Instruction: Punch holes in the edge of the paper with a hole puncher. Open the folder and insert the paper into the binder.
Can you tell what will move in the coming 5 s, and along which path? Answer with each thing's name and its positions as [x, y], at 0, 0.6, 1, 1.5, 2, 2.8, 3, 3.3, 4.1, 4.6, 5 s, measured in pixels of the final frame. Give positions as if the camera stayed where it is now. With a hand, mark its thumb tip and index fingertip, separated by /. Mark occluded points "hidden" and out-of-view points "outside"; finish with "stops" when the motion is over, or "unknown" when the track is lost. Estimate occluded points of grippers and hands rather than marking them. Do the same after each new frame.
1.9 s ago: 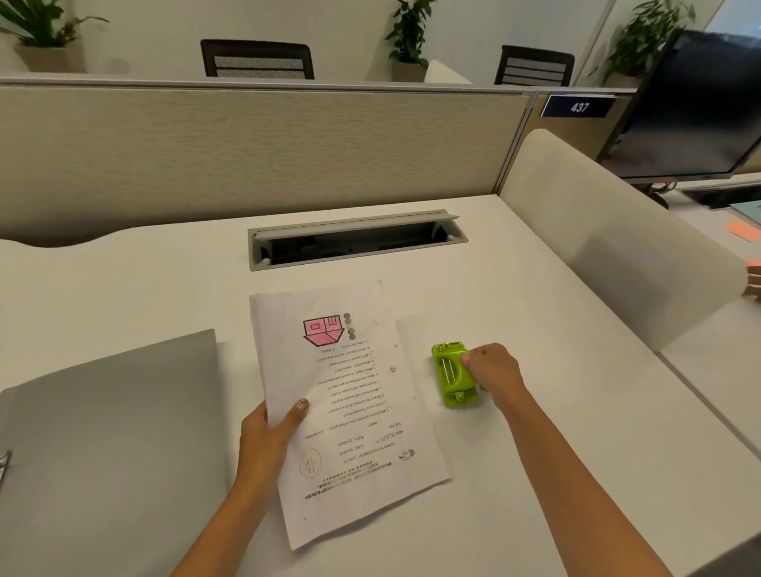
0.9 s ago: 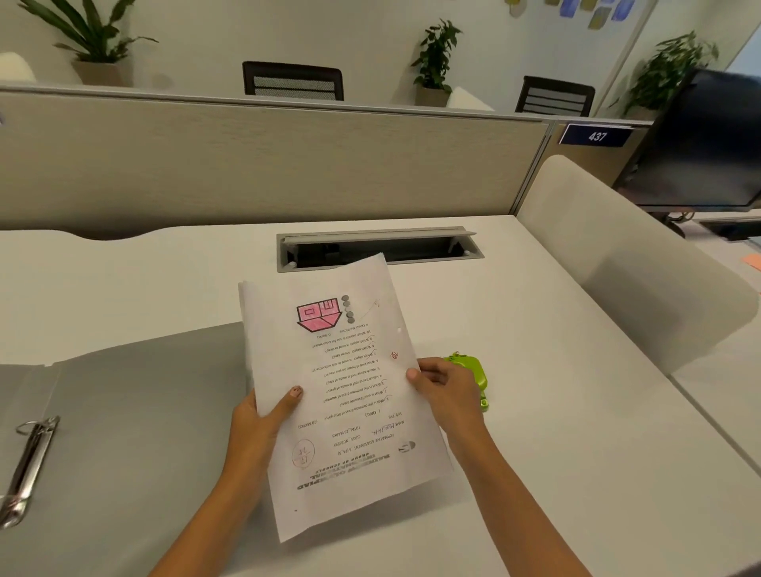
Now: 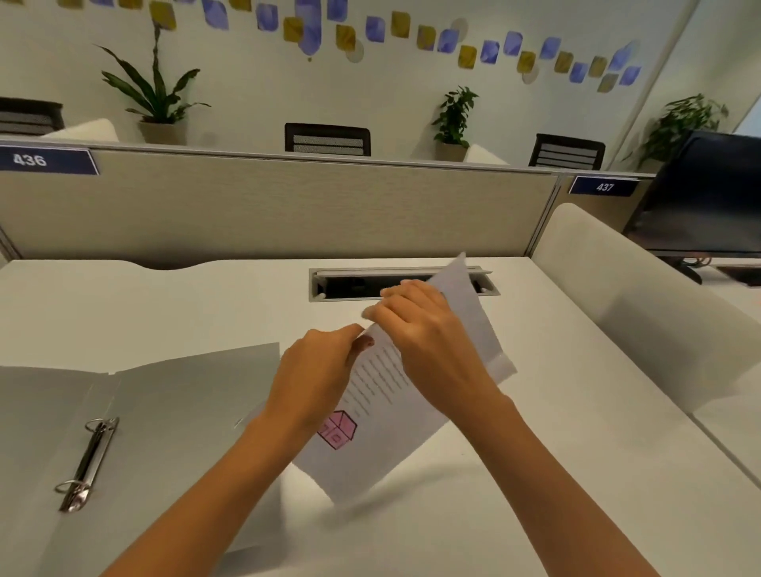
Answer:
stack of printed worksheets: [386, 399] [372, 375] [376, 422] [380, 437] stops
grey ring binder: [107, 458] [107, 458] [107, 458] [107, 458] [107, 458] [107, 458] [107, 458] [98, 481] [103, 484] [97, 484] [77, 483]
left hand: [371, 336]/[368, 332] [318, 354]/[332, 358] [322, 399]/[329, 411] [317, 420]/[313, 409] [260, 396]/[266, 389] [43, 483]/[54, 472] [61, 488]/[64, 484] [67, 487]/[71, 483] [52, 493]/[50, 489] [44, 495]/[78, 457] [196, 455]/[214, 427]
right hand: [377, 337]/[371, 313] [434, 388]/[435, 379] [438, 415]/[442, 409] [442, 435]/[450, 418] [354, 389]/[347, 371] [81, 473]/[80, 463] [65, 479]/[65, 476] [79, 477]/[83, 480] [95, 471]/[76, 486] [142, 443]/[140, 434] [317, 411]/[317, 398]

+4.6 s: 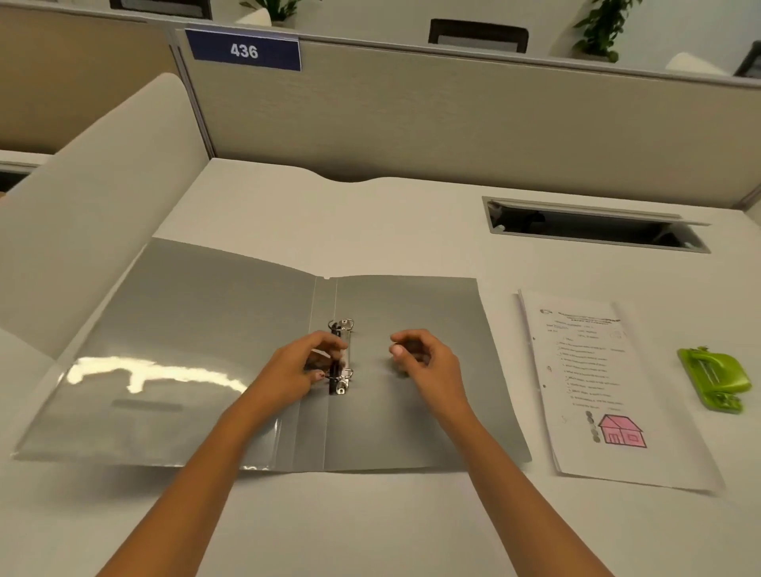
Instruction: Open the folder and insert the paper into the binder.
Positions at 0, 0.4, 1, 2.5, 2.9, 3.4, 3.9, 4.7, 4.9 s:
stack of printed worksheets: [602, 384] [602, 384] [603, 383] [416, 347] [414, 346] [415, 346] [416, 348] [416, 357] [412, 359]
left hand: [318, 374]/[345, 350] [454, 369]/[470, 347] [550, 381]/[537, 368] [340, 318]/[344, 325] [341, 322]/[339, 320] [342, 322]/[338, 326] [349, 324]/[345, 330] [336, 364]/[337, 379] [337, 368]/[339, 373]
right hand: [397, 348]/[393, 340] [567, 351]/[568, 338] [661, 388]/[678, 379] [483, 328]/[471, 317] [484, 327]/[473, 316] [485, 330]/[477, 318] [487, 332]/[476, 319] [486, 342]/[476, 331] [485, 347]/[473, 335]

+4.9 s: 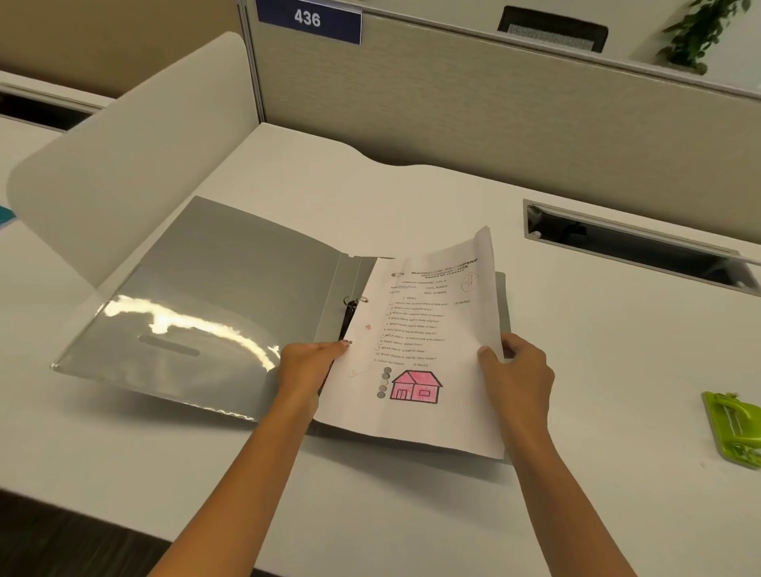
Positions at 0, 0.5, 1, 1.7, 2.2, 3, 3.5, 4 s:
stack of printed worksheets: [419, 347] [423, 351] [421, 357] [422, 355] [423, 354] [433, 362] stops
left hand: [345, 343]/[346, 348] [357, 353]/[356, 359] [341, 343]/[325, 338] [364, 351]/[334, 325] [370, 356]/[335, 323] [373, 357]/[341, 326] [374, 356]/[344, 331] [373, 352]/[323, 324]
right hand: [494, 349]/[485, 336] [496, 345]/[490, 332] [484, 368]/[506, 344] [394, 348]/[406, 316] [479, 352]/[501, 341] [491, 346]/[492, 362] [482, 342]/[499, 321] [395, 352]/[417, 319]

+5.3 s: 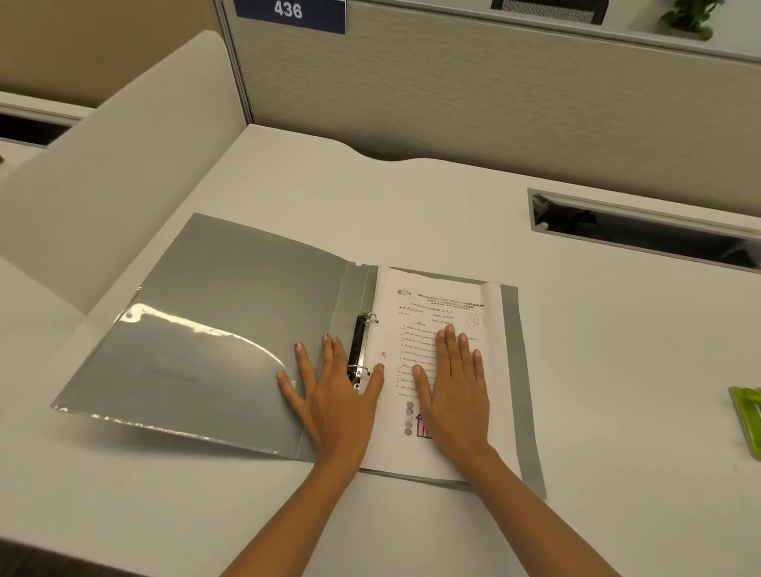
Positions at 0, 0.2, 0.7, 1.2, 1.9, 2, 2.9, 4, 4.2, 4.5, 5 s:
grey ring binder: [327, 350] [327, 350] [327, 350] [322, 346] [327, 352] [327, 352] [330, 346] [184, 392] stops
left hand: [375, 364]/[334, 339] [340, 348]/[348, 347] [351, 345]/[348, 333] [382, 324]/[376, 312] [377, 389]/[373, 306] [377, 393]/[375, 307] [381, 382]/[380, 315] [358, 344]/[370, 328] [360, 350]/[378, 355] [365, 354]/[389, 363] [344, 266]/[374, 286]
right hand: [420, 367]/[445, 330] [409, 353]/[429, 320] [382, 348]/[387, 316] [393, 350]/[391, 323] [401, 353]/[393, 327] [401, 353]/[393, 327] [401, 352]/[391, 328] [506, 404]/[526, 401] [506, 412]/[515, 416] [532, 410]/[536, 410] [378, 337]/[377, 340]

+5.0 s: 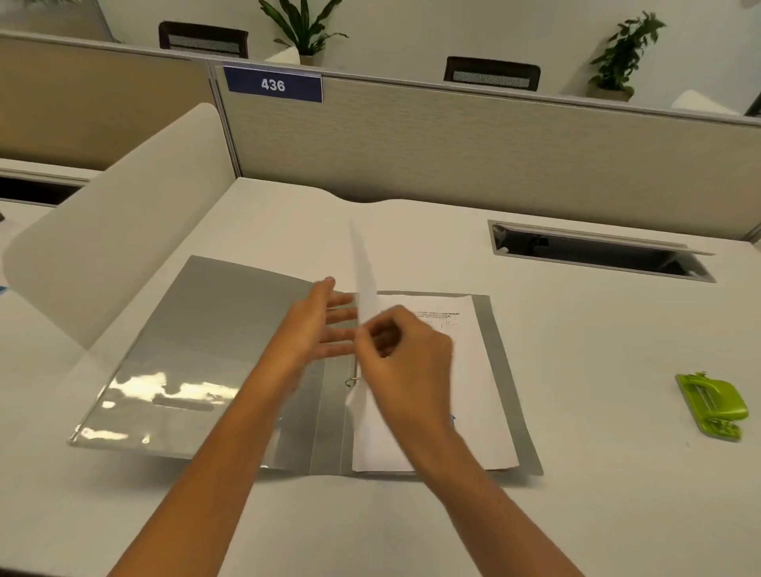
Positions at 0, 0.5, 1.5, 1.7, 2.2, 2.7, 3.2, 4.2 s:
stack of printed worksheets: [416, 378] [373, 375] [372, 373] [370, 375] [370, 376] [368, 373] [322, 355] [321, 353]
left hand: [331, 279]/[357, 296] [291, 322]/[292, 317] [291, 319]/[291, 303] [304, 281]/[305, 311] [297, 316]/[278, 327] [290, 319]/[283, 290] [305, 279]/[287, 313] [295, 303]/[286, 294]
right hand: [362, 329]/[361, 332] [376, 354]/[374, 355] [437, 351]/[437, 355] [337, 342]/[338, 343] [406, 358]/[410, 350] [465, 368]/[470, 368] [289, 345]/[291, 345] [394, 391]/[406, 361]

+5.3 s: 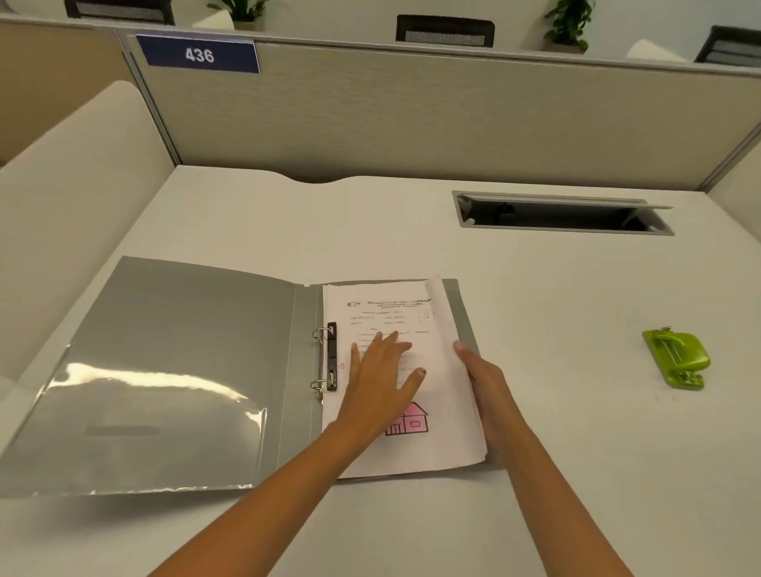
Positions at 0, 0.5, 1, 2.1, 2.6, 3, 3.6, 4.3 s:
grey ring binder: [291, 381] [293, 380] [293, 380] [287, 383] [305, 381] [367, 349] [412, 361] [406, 373]
left hand: [420, 366]/[411, 341] [398, 372]/[378, 334] [307, 378]/[287, 342] [84, 475]/[128, 426] [231, 391]/[258, 379] [329, 374]/[318, 317] [424, 399]/[417, 343] [416, 402]/[388, 372]
right hand: [452, 347]/[436, 351] [467, 377]/[473, 369] [353, 381]/[364, 343] [327, 425]/[350, 371] [386, 387]/[367, 384] [424, 376]/[402, 389] [532, 328]/[497, 359] [498, 405]/[505, 399]

